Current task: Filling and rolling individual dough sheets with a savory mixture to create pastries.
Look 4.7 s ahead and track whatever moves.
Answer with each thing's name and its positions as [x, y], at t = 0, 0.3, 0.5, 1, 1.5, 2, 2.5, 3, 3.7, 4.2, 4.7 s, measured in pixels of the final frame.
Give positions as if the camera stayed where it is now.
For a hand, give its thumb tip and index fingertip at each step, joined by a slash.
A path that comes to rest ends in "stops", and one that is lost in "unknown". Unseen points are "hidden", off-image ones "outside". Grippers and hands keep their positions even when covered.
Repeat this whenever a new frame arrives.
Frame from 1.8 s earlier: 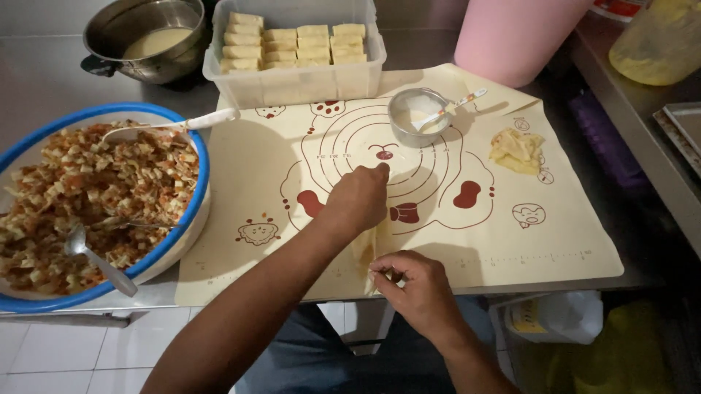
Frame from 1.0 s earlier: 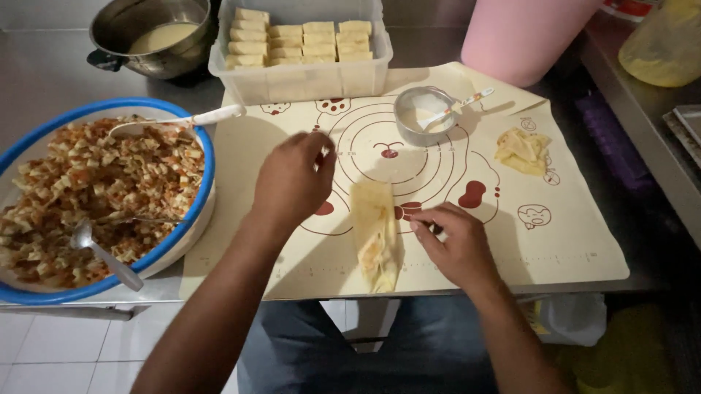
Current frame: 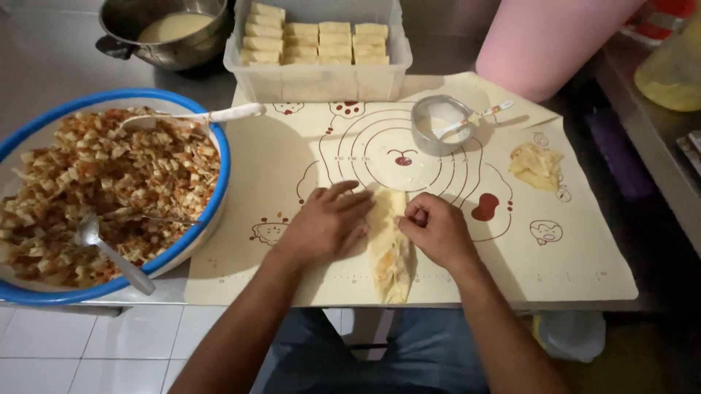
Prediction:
left hand: [363, 228]/[374, 204] [370, 227]/[373, 203] [371, 227]/[374, 201] [370, 234]/[372, 222] [372, 223]/[371, 199] [349, 206]/[353, 187] [344, 203]/[351, 188] [343, 199]/[348, 188] stops
right hand: [401, 225]/[410, 219] [422, 205]/[407, 196] [422, 203]/[407, 198] [423, 216]/[403, 215] [439, 175]/[422, 167] [445, 130]/[430, 134] [469, 124]/[444, 130] [455, 207]/[410, 199] [426, 190]/[384, 194] [412, 178]/[377, 182] [418, 218]/[444, 195]

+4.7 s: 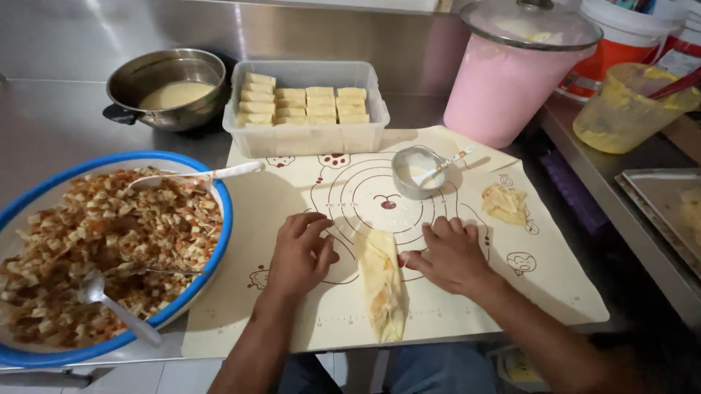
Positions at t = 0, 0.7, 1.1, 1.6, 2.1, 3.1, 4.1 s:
filled dough wrapper roll: [382, 285] [382, 285] [382, 285] [382, 285] [382, 285] [379, 279] [377, 271]
left hand: [329, 238]/[332, 226] [317, 235]/[322, 222] [316, 235]/[322, 221] [316, 233]/[321, 219] [336, 260]/[345, 242] [379, 332]/[375, 330] [369, 286]/[368, 285]
right hand: [402, 253]/[424, 231] [425, 247]/[382, 223] [429, 223]/[387, 222] [397, 227]/[364, 234] [398, 216]/[389, 209] [398, 329]/[400, 323] [385, 314]/[383, 303]

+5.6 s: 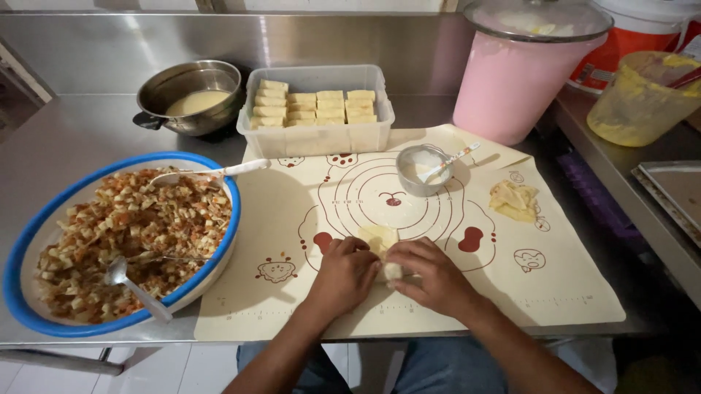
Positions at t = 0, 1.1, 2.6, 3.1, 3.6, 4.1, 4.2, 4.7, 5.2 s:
filled dough wrapper roll: [383, 254] [385, 248] [383, 235] [377, 218] [369, 217] [337, 117] [311, 92] [299, 117] [297, 116]
left hand: [378, 263]/[378, 261] [376, 261]/[381, 244] [368, 243]/[378, 230] [359, 244]/[373, 209] [316, 182]/[324, 162] [337, 184]/[339, 170] [344, 186]/[347, 176] stops
right hand: [393, 281]/[384, 261] [391, 263]/[386, 241] [392, 251]/[385, 226] [387, 241]/[381, 205] [375, 230]/[370, 213] [345, 120]/[338, 125] [320, 104]/[332, 94] [305, 122]/[303, 116] [302, 104]/[300, 104]

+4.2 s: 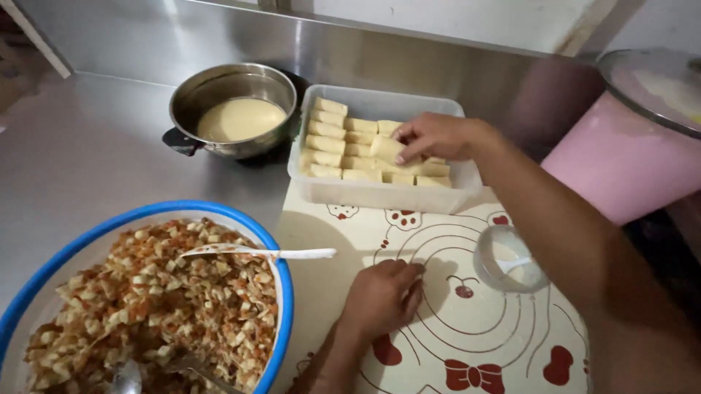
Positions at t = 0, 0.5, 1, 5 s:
filled dough wrapper roll: [390, 151] [358, 159] [359, 163] hidden
right hand: [397, 165]/[415, 155] [364, 166]/[361, 155] [367, 150]/[365, 150] outside

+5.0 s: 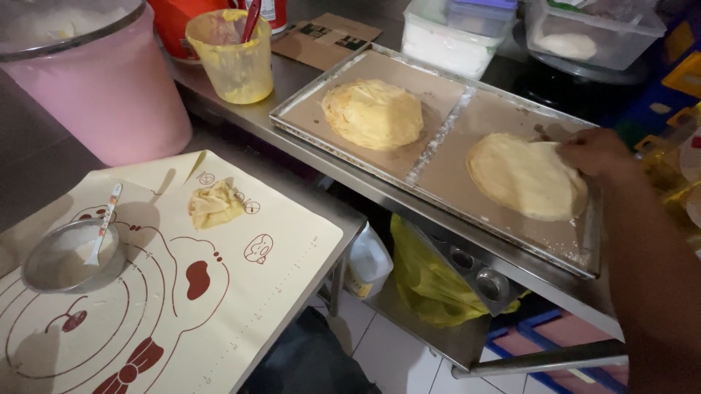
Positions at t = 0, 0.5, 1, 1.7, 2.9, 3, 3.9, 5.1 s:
round thin dough sheet: [531, 175] [516, 172] [501, 155] outside outside outside stops
right hand: [559, 148]/[571, 148] [530, 137]/[532, 136] [523, 112]/[515, 108] [201, 381]/[201, 384] [201, 388]/outside [208, 386]/[183, 390] outside outside

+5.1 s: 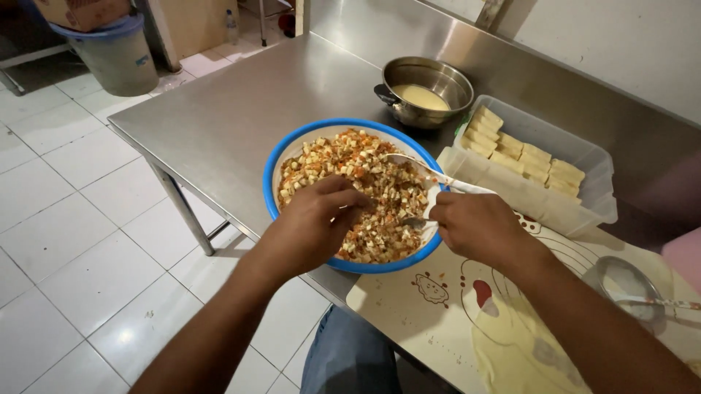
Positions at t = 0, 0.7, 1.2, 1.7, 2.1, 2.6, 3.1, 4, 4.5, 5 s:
metal spoon: hidden hidden [347, 161] [416, 204] [503, 324] outside outside outside [535, 388] [549, 373]
metal fork: [425, 222] [420, 246] [422, 229] [565, 277] [592, 387] outside outside [568, 392] outside outside
left hand: [358, 208]/[368, 207] [356, 213]/[376, 199] [330, 178]/[344, 162] [391, 228]/[398, 217] [473, 354]/[489, 348] outside outside outside outside [525, 376]/[541, 381]
right hand: [443, 223]/[438, 226] [431, 247]/[424, 250] [426, 231]/[416, 229] [572, 285]/[557, 272] outside/[593, 384] outside outside outside outside outside

